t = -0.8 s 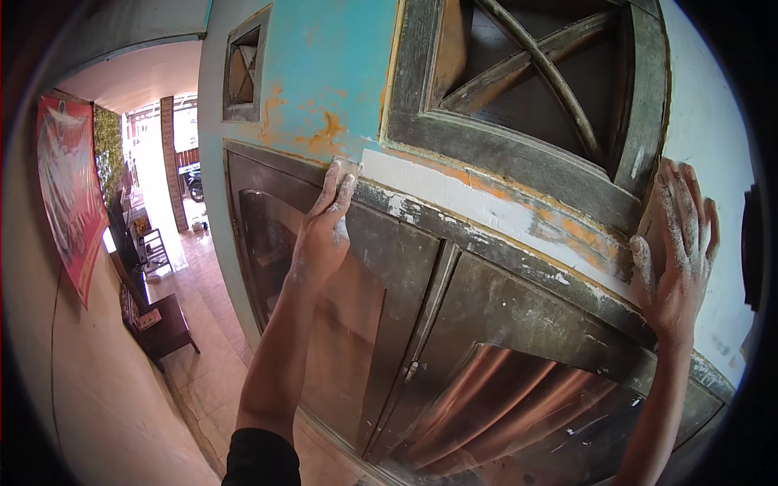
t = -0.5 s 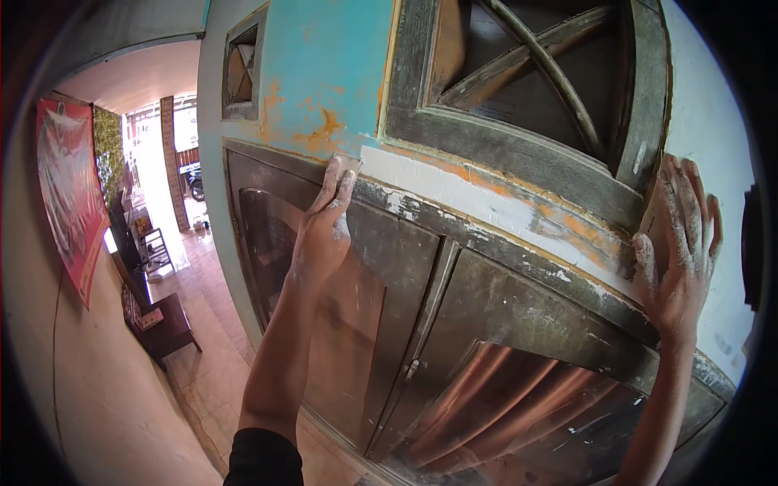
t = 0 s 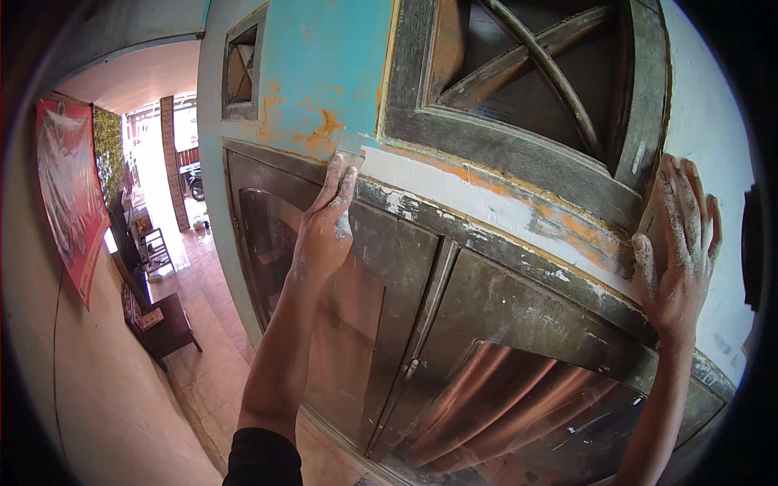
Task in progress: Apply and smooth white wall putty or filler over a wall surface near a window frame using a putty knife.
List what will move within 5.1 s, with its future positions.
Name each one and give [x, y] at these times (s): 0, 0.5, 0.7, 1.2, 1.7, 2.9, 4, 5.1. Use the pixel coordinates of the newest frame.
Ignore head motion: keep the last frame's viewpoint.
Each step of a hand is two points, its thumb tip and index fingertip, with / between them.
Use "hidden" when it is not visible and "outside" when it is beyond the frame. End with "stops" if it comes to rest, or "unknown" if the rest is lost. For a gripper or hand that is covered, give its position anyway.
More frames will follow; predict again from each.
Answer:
small flat putty knife: [349, 160] [347, 154] [348, 172] [354, 154] [351, 166] [365, 151] [364, 166] [373, 176]
left hand: [334, 212]/[353, 168] [335, 206]/[354, 162] [336, 217]/[356, 176] [336, 207]/[356, 163] [339, 217]/[357, 174] [345, 208]/[366, 163] [350, 221]/[372, 175] [359, 226]/[382, 183]

